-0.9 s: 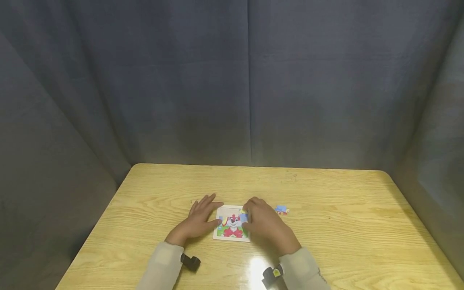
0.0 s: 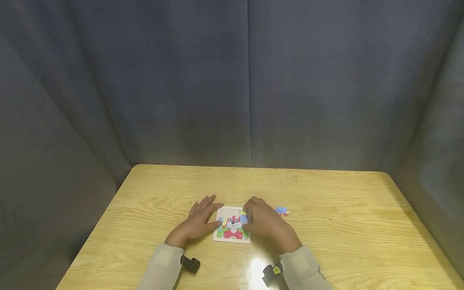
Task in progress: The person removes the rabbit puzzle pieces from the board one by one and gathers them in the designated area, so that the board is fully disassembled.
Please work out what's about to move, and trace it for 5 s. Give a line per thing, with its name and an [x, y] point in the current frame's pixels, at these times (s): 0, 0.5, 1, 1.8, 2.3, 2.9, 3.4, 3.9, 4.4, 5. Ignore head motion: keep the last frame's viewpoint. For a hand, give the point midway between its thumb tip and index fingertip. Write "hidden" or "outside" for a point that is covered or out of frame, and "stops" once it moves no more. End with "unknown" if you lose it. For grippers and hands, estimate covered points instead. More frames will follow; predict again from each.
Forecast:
blue puzzle piece with yellow patch: [242, 213] [242, 213] [242, 214] [242, 213] [243, 214] [245, 213] [251, 215] [272, 215] [293, 214] [310, 215]
right hand: [244, 214] [243, 215] [244, 214] [245, 211] [246, 209] [247, 209] [253, 210] [272, 211] [291, 209] [307, 210]

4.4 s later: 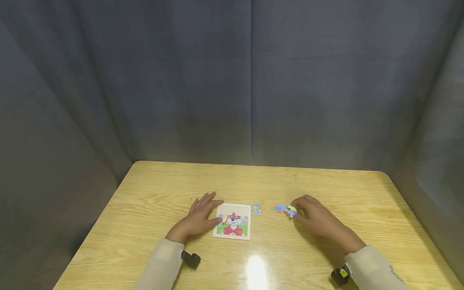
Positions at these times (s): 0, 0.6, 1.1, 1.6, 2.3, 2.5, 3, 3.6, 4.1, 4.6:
blue puzzle piece with yellow patch: [291, 211] [309, 213] stops
right hand: [290, 207] [306, 208] [308, 208] [308, 208] [308, 206] [305, 205] [281, 203] [241, 209] [229, 212] [230, 213]

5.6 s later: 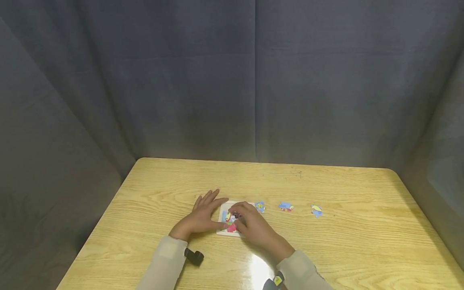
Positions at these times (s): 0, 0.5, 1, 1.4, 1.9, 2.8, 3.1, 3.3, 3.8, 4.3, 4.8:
blue and green puzzle piece with yellow bat: [226, 217] [226, 217] [226, 217] [227, 216] [227, 217] [239, 219] [250, 222] [258, 227] [262, 229] stops
right hand: [233, 212] [233, 212] [233, 212] [233, 212] [232, 212] [244, 215] [254, 218] [261, 221] [265, 225] stops

